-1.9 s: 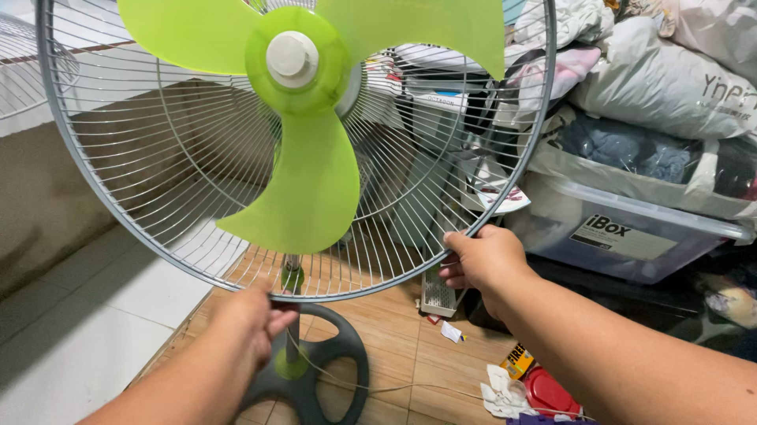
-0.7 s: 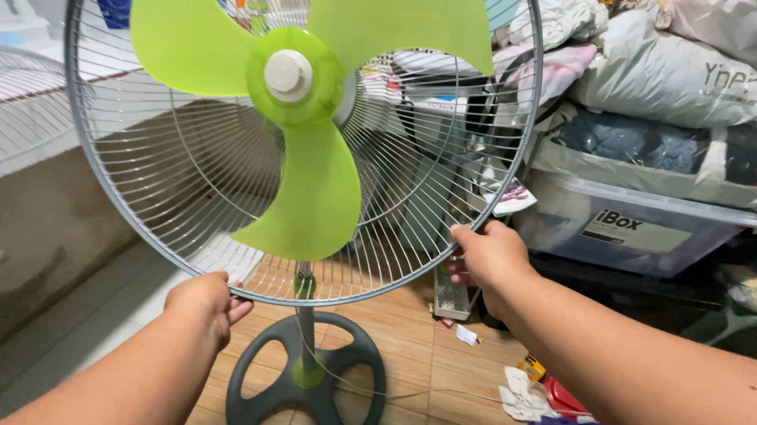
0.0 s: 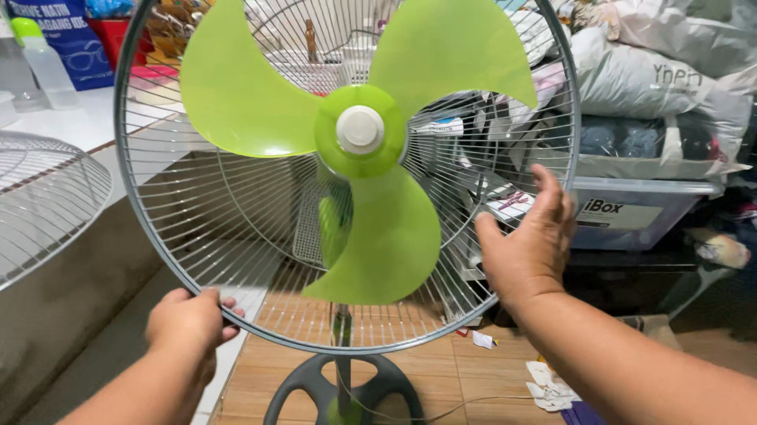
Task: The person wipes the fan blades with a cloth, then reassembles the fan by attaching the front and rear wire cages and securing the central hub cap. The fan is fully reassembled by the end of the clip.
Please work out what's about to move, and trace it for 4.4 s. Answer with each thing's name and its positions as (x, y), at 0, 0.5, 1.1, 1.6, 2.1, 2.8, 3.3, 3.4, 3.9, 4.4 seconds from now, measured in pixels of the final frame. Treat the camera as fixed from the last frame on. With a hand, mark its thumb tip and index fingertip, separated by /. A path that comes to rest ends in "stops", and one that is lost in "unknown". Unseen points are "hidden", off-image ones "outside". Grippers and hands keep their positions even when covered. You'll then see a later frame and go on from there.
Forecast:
standing fan with green blades: (358, 142) (370, 140) (372, 137) (376, 136) (363, 133) (369, 138) (375, 136) stops
white hub cap: (360, 129) (360, 129) (360, 129) (375, 126) (370, 122) (370, 125) (378, 124) stops
left hand: (214, 288)/(219, 290) (180, 243)/(181, 255) (187, 242)/(185, 255) (203, 244)/(196, 251) (222, 214)/(191, 189) (371, 246)/(370, 231) (364, 241)/(365, 228) (361, 240)/(363, 226) (356, 237)/(357, 220) (352, 236)/(354, 215)
right hand: (488, 219)/(543, 169) (411, 232)/(450, 173) (402, 223)/(445, 169) (363, 153)/(407, 111) (360, 136)/(396, 115) (368, 158)/(383, 97) (364, 154)/(404, 106) (366, 162)/(390, 98) (391, 162)/(406, 117) (389, 152)/(413, 109)

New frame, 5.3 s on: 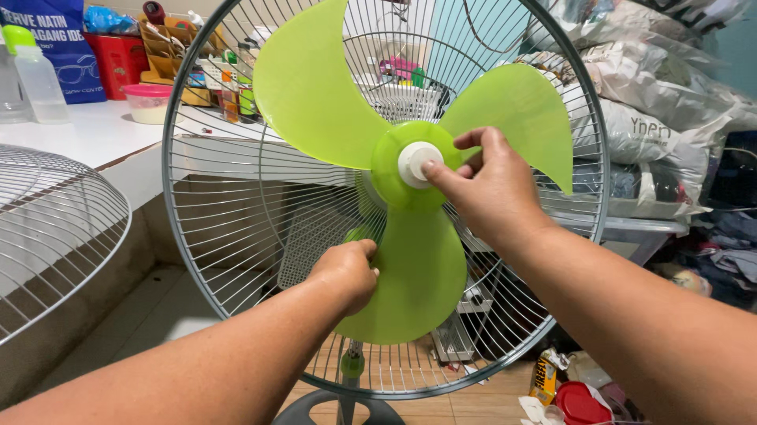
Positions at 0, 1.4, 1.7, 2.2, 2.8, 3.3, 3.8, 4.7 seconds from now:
right hand: (421, 172)/(457, 142) (403, 170)/(442, 145) (397, 172)/(421, 146) (394, 174)/(436, 150) (397, 176)/(414, 144) (396, 164)/(438, 144) (399, 169)/(421, 141) (400, 170)/(423, 140)

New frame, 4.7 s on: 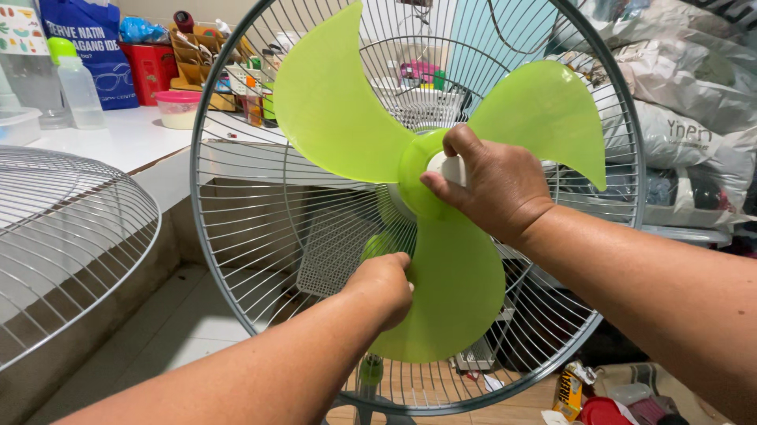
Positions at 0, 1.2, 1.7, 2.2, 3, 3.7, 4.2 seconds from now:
standing fan with green blades: (433, 179) (434, 189) (435, 186) (423, 193) (407, 189) stops
wire fan cage with green center: (62, 224) (62, 224) (62, 224) (62, 224) (62, 224) outside outside
left hand: (404, 288)/(407, 265) (284, 258)/(264, 221) (211, 246)/(207, 254) (201, 267)/(183, 277) outside unknown
right hand: (428, 178)/(452, 148) (377, 229)/(412, 196) (361, 276)/(381, 240) (402, 308)/(412, 278) (161, 296)/(200, 277) (154, 263)/(136, 288) (157, 249)/(128, 281)

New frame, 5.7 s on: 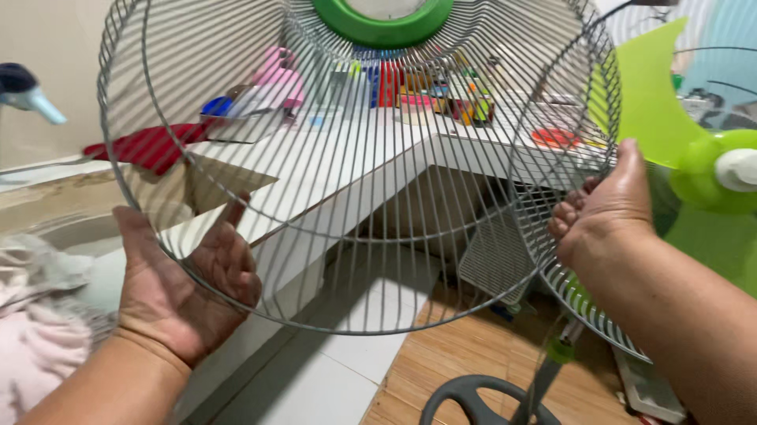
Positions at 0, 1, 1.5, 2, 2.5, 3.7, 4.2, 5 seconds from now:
wire fan cage with green center: (367, 83) (641, 162) (641, 234) (718, 351) outside (709, 167) (724, 155) (642, 109)
left hand: (107, 208)/(231, 210) (390, 183)/(408, 211) (485, 99)/(446, 136) (725, 19)/(644, 70) (724, 21)/(665, 75) (514, 62)/(490, 84) (533, 58)/(495, 79) (436, 159)/(454, 197)
right hand: (637, 137)/(599, 185) outside outside outside outside outside outside outside

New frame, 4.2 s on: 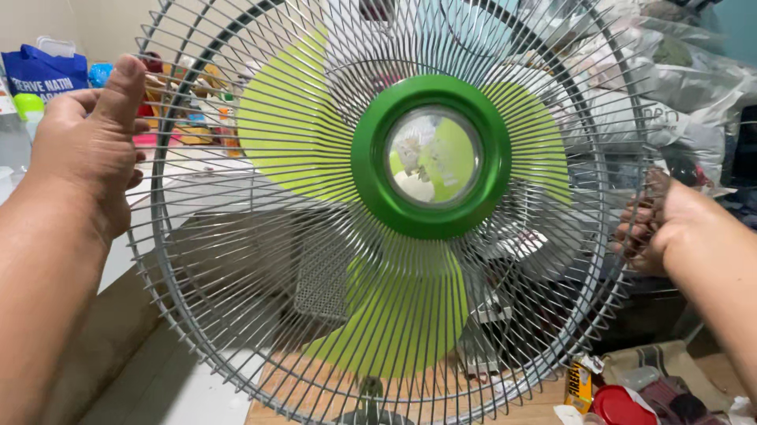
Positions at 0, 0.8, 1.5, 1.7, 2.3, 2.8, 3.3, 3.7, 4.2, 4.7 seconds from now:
wire fan cage with green center: (428, 157) (357, 120) (390, 144) (400, 99) (420, 156) (415, 172) (410, 180) (410, 179) (412, 179) (419, 178)
left hand: (132, 61)/(123, 94) (20, 246)/(103, 289) (66, 173)/(113, 221) (57, 128)/(112, 180) (101, 185)/(153, 220) (124, 200)/(167, 261) (117, 210)/(149, 272) (119, 215)/(151, 258) (118, 216)/(157, 255) (121, 206)/(147, 242)
right hand: (649, 175)/(649, 198) (617, 95)/(614, 138) (628, 143)/(620, 181) (646, 110)/(631, 148) (642, 137)/(628, 175) (630, 153)/(616, 190) (632, 152)/(616, 185) (632, 154)/(615, 165) (619, 157)/(608, 165) (618, 166)/(596, 175)

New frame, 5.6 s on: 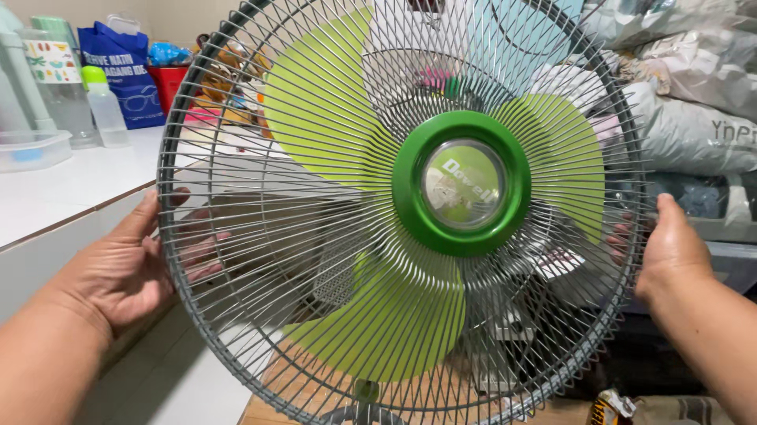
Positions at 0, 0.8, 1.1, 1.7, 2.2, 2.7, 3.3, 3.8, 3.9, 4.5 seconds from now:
wire fan cage with green center: (455, 185) (469, 194) (470, 191) (469, 190) (468, 192) (468, 195) (479, 196) (469, 214) (474, 214) (462, 219)
left hand: (159, 192)/(193, 198) (178, 195)/(198, 183) (186, 200)/(204, 181) (188, 203)/(186, 185) (169, 166)/(189, 171) (187, 125)/(196, 134) (211, 56)/(233, 76) (176, 104)/(204, 128) (180, 100)/(208, 126) (202, 78)/(230, 115)
right hand: (666, 197)/(629, 213) (406, 114)/(435, 45) (257, 255)/(238, 167) (262, 250)/(244, 160) (261, 248)/(241, 162) (263, 248)/(245, 162) (273, 161)/(264, 80) (336, 117)/(343, 56) (346, 116)/(349, 55) (394, 115)/(399, 41)

